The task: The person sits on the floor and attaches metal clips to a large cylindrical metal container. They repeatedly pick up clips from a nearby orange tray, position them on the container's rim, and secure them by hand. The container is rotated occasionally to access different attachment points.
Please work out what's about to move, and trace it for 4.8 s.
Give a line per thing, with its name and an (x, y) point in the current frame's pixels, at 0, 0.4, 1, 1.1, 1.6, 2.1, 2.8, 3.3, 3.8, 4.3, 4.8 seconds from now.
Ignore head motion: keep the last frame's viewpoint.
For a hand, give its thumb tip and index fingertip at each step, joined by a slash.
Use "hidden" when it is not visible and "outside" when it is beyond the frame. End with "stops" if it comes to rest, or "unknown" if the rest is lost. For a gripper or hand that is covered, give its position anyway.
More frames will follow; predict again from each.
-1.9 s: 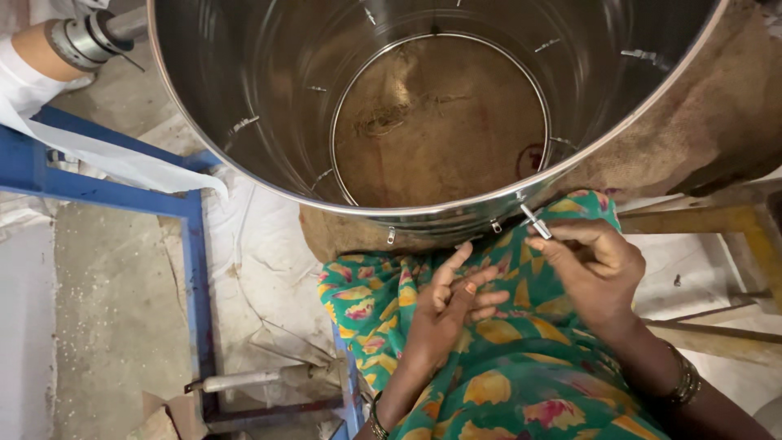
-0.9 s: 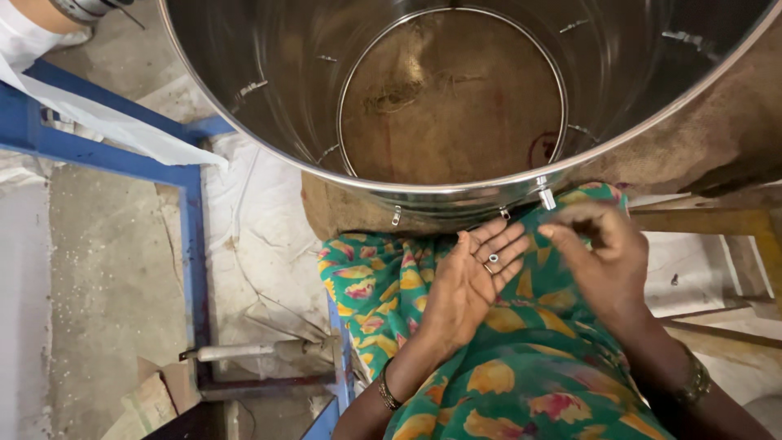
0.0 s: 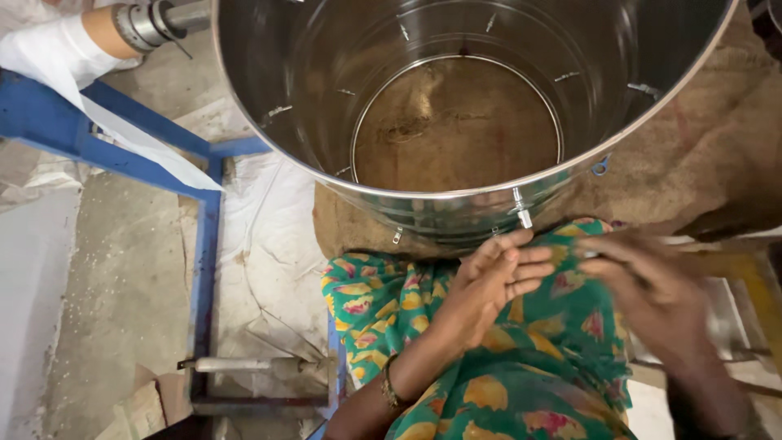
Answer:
metal clip bolt: (523, 215) (519, 214) (478, 234) (473, 236) (478, 245) (465, 251) (467, 252) (470, 253) (475, 252) stops
small metal nut: (586, 253) (725, 106) (604, 115) (568, 114) hidden hidden hidden hidden hidden hidden hidden
left hand: (507, 250)/(529, 239) (522, 223)/(544, 226) (486, 245)/(494, 256) (485, 247)/(489, 257) (493, 258)/(496, 268) (485, 255)/(481, 281) (486, 257)/(487, 283) (490, 258)/(486, 284) (496, 258)/(484, 284) (494, 257)/(492, 277) (496, 260)/(491, 283)
right hand: (593, 265)/(584, 242) (712, 117)/(694, 112) (591, 114)/(606, 98) (569, 130)/(574, 113) (475, 170)/(465, 184) (468, 220)/(461, 226) (457, 234)/(467, 230) (462, 234)/(472, 229) (462, 227)/(465, 228) (455, 234)/(455, 238) (462, 237)/(467, 232)

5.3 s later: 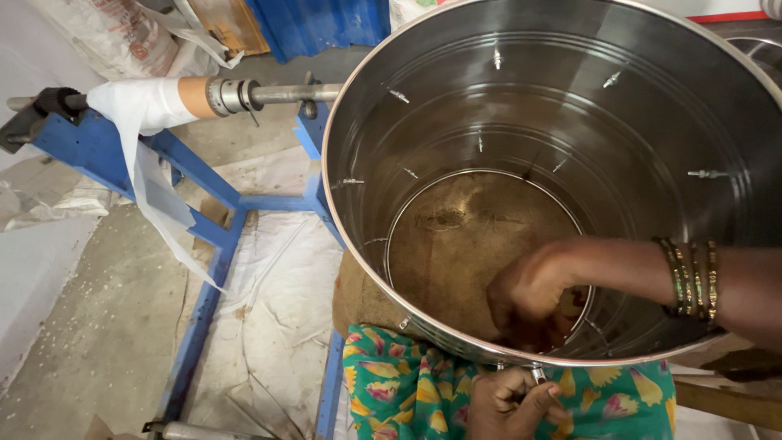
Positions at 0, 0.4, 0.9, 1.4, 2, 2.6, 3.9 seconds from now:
left hand: (553, 384)/(548, 405) (550, 390)/(549, 401) (548, 391)/(548, 397) (551, 395)/(550, 398) (552, 399)/(550, 401) stops
right hand: (521, 354)/(534, 348) (511, 347)/(535, 342) (529, 337)/(520, 348) (531, 336)/(520, 336) (531, 338)/(520, 342) (540, 344)/(538, 350) (526, 353)/(539, 354)

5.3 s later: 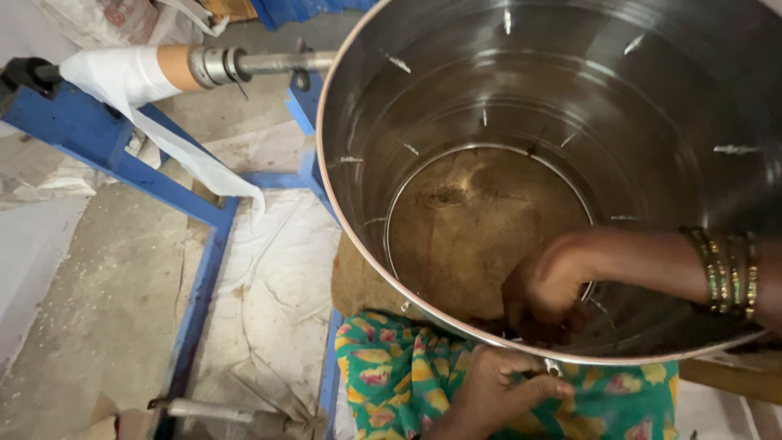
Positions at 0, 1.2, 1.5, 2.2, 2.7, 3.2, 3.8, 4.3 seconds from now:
right hand: (536, 342)/(552, 341) (546, 358)/(559, 348) (554, 360)/(567, 359) (552, 365)/(571, 365) (556, 357)/(573, 357) (554, 367)/(566, 368) (549, 369)/(569, 364) (539, 365)/(565, 359)

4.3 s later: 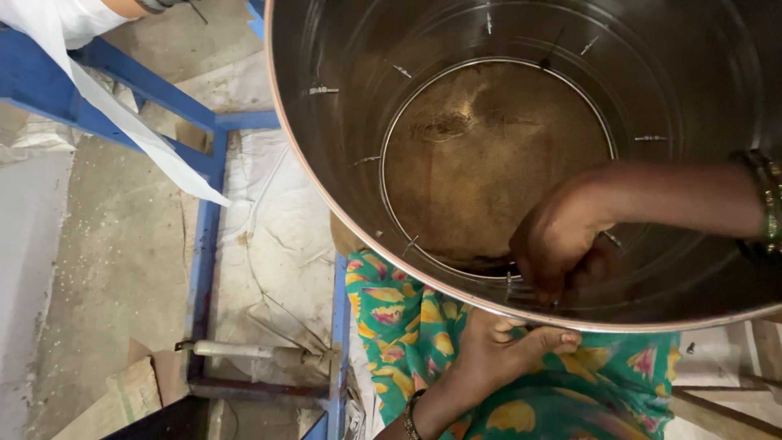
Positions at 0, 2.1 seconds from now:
large steel drum: (519, 144) (590, 128)
left hand: (563, 330)/(568, 321) (576, 315)/(575, 293)
right hand: (543, 301)/(571, 293) outside

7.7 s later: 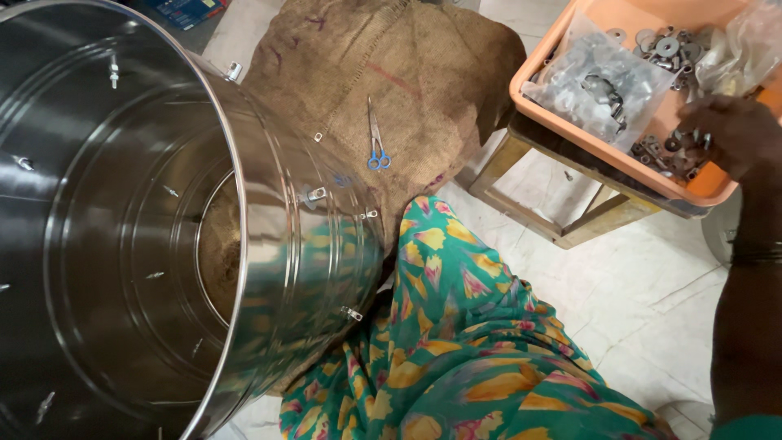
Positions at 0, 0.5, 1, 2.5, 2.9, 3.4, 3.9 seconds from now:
right hand: (684, 112)/(675, 117) (642, 139)/(650, 134) (665, 123)/(664, 131) (372, 373)/(349, 358) (364, 364)/(348, 357) (357, 360)/(341, 354) (368, 359)/(350, 332)

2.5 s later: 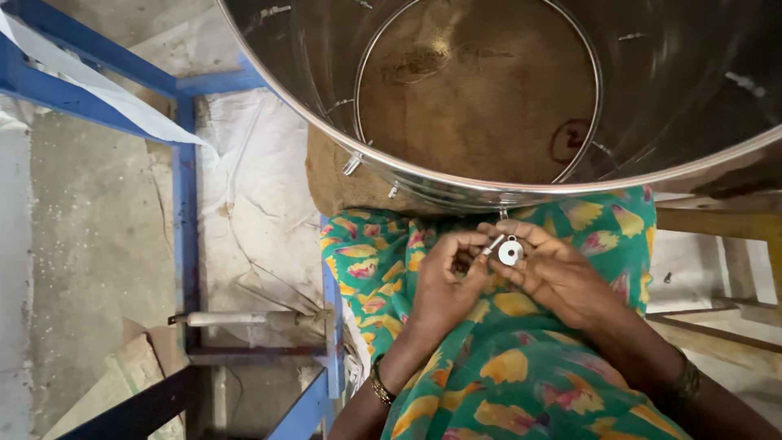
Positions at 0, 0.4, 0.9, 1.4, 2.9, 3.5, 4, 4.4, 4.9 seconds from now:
metal clip bolt: (492, 244) (489, 251) (498, 254) (511, 251) (540, 209) (555, 198) (557, 193) (552, 201) (550, 213)
flat metal washer: (510, 253) (509, 240) (507, 246) (508, 256) (540, 210) (554, 191) (557, 186) (552, 194) hidden
small metal nut: (512, 238) (522, 235) hidden hidden (579, 254) (598, 257) hidden hidden hidden
left hand: (486, 260)/(484, 240) (478, 268)/(476, 246) (491, 269)/(478, 247) (503, 267)/(484, 247) (524, 231)/(509, 243) (547, 215)/(569, 214) (566, 209)/(580, 210) (560, 213)/(575, 222) (559, 222)/(569, 242)
right hand: (521, 259)/(500, 227) (517, 246)/(502, 227) (524, 238)/(512, 220) (528, 247)/(525, 210) (592, 243)/(582, 227) (600, 257)/(577, 246) (776, 158)/(733, 129) (546, 113)/(540, 108) (552, 180)/(551, 176)

